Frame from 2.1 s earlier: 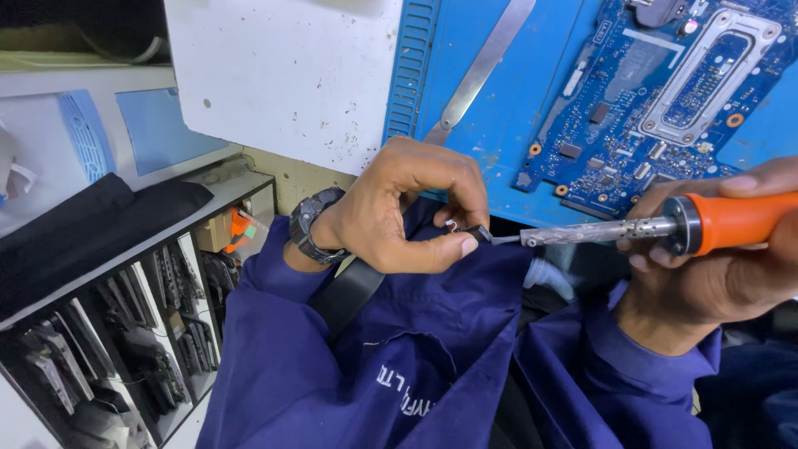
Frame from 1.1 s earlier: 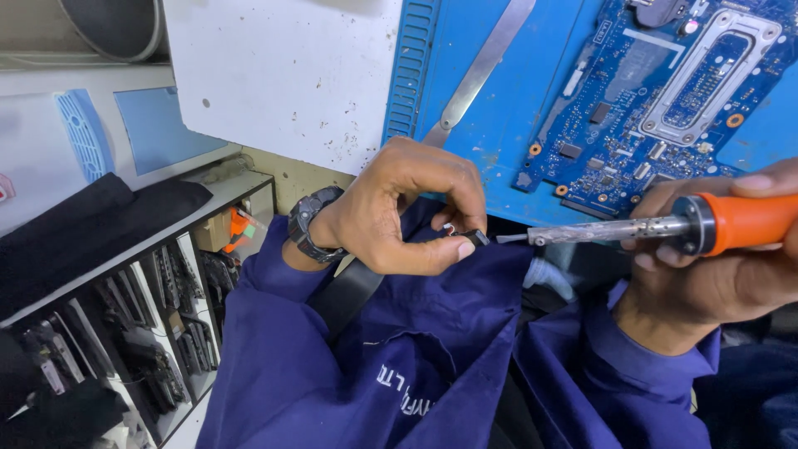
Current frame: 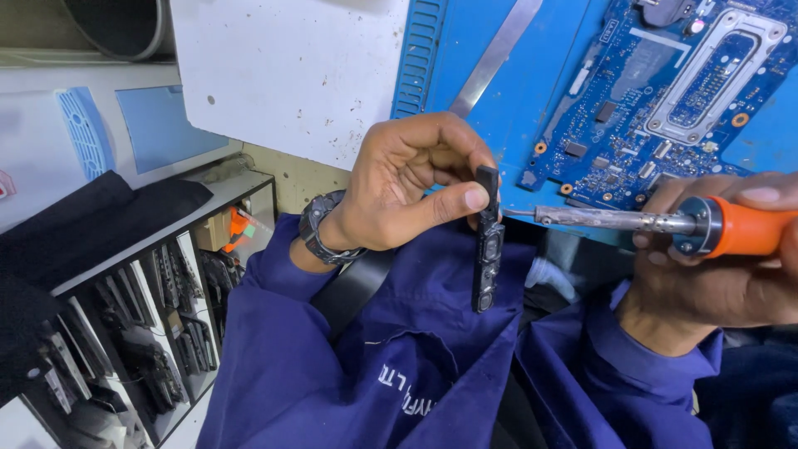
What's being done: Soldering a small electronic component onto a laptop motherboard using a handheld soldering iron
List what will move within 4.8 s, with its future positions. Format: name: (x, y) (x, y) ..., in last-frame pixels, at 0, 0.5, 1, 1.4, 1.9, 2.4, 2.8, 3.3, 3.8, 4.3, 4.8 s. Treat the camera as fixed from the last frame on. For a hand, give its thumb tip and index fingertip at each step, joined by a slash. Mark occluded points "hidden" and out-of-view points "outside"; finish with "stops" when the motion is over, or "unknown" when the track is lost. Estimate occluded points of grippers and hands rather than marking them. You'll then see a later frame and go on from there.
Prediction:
soldering iron with orange and black handle: (741, 229) (729, 225) stops

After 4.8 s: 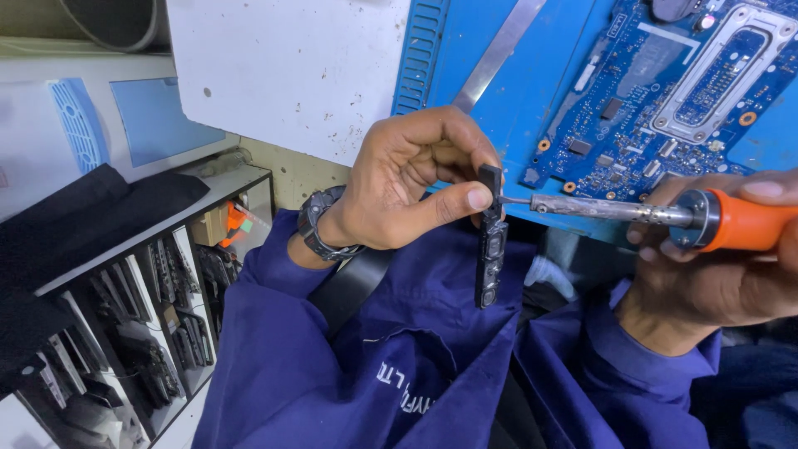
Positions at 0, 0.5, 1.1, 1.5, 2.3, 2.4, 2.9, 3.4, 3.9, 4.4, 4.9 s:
soldering iron with orange and black handle: (734, 222) (738, 220) (744, 232) outside outside outside outside (769, 219) (768, 219) (754, 220) (754, 220)
long narrow black plastic component: (491, 237) (491, 238) (489, 239) (494, 238) (490, 273) (490, 268) (504, 213) (484, 223) stops
left hand: (489, 194)/(486, 174) (486, 194)/(487, 173) (487, 194)/(485, 173) (492, 189)/(488, 172) (522, 249)/(493, 214) (517, 249)/(481, 214) (514, 187)/(520, 131) (498, 179)/(499, 174) (496, 182)/(505, 164) stops
right hand: outside/(742, 190) outside/(741, 193) outside/(749, 201) outside/(761, 198) outside outside outside outside/(784, 198) outside/(774, 198) outside/(762, 195) outside/(764, 196)

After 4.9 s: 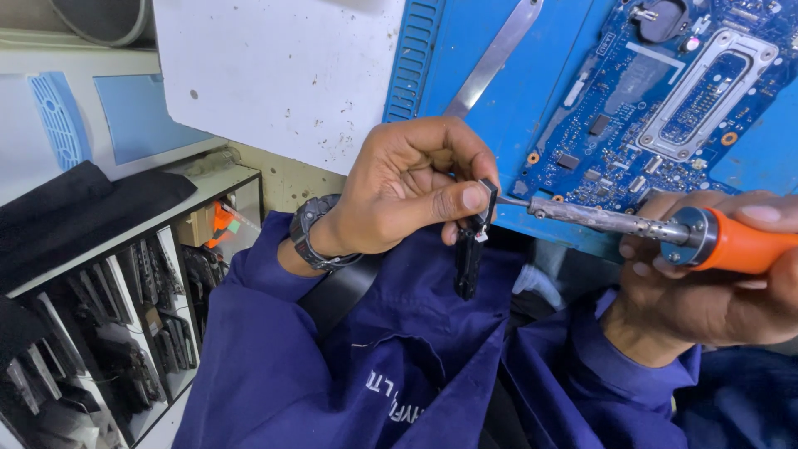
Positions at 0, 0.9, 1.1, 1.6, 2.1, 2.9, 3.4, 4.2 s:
right hand: outside/(741, 219) outside/(741, 211) outside/(741, 214) (792, 263)/(740, 218) outside/(738, 209) (784, 265)/(733, 224) (780, 266)/(733, 229) (783, 266)/(728, 228)

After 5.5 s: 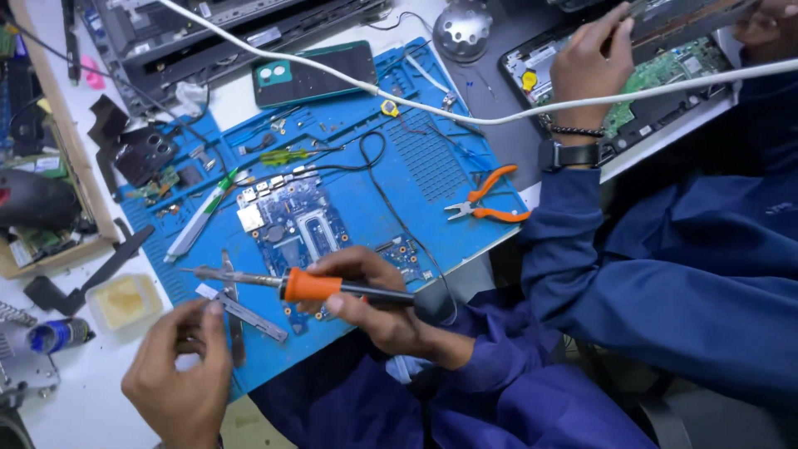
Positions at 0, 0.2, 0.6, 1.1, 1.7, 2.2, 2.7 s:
soldering iron with orange and black handle: (307, 287) (260, 309) (196, 309) (145, 309) (182, 339) stops
left hand: (212, 306)/(204, 304) (266, 340)/(281, 303) (201, 335)/(231, 300) (148, 332)/(190, 306) (193, 352)/(212, 323) stops
right hand: (327, 299)/(315, 270) (282, 337)/(276, 298) (294, 355)/(279, 314) (516, 216)/(501, 181) (555, 163)/(543, 127) (560, 165)/(528, 146) (557, 167)/(526, 164)

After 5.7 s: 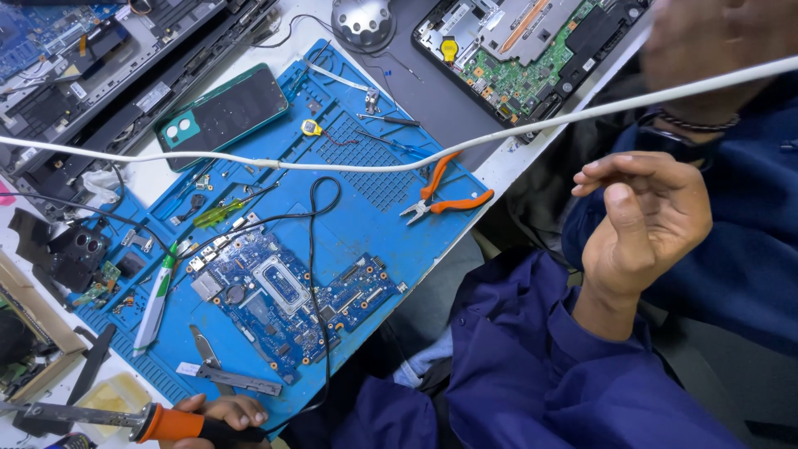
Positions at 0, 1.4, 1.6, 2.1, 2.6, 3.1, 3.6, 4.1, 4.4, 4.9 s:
soldering iron with orange and black handle: (171, 425) (176, 425) (180, 422) (178, 431) (190, 439) (183, 439) (156, 441) stops
left hand: (183, 441)/(197, 397) (183, 436)/(206, 401) (186, 438)/(207, 401) outside/(223, 409) outside/(236, 414) outside/(226, 424) outside/(191, 424) outside/(196, 420) stops
right hand: (613, 189)/(624, 167) (514, 193)/(518, 175) (442, 239)/(439, 222) outside outside/(276, 410) (310, 443)/(273, 402) (341, 424)/(319, 409) (344, 418)/(329, 408) stops

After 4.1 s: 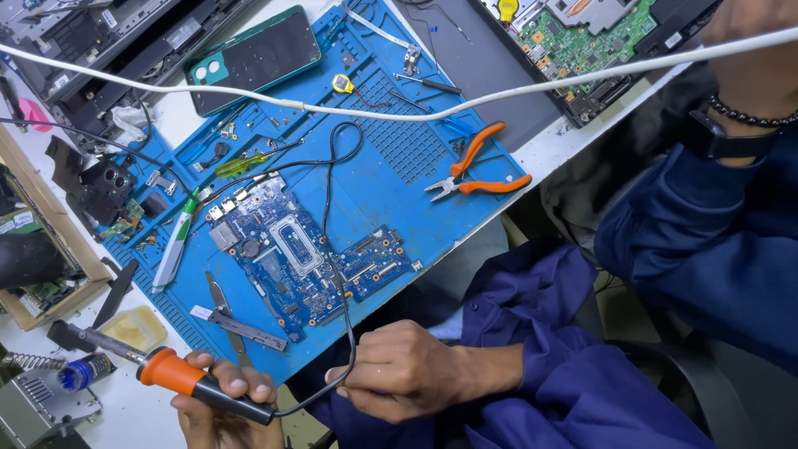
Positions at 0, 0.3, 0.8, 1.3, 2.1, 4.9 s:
right hand: (341, 388)/(328, 376) (339, 385)/(327, 373) (338, 384)/(327, 375) (340, 382)/(328, 372) (347, 386)/(342, 379) (726, 125)/(726, 117)

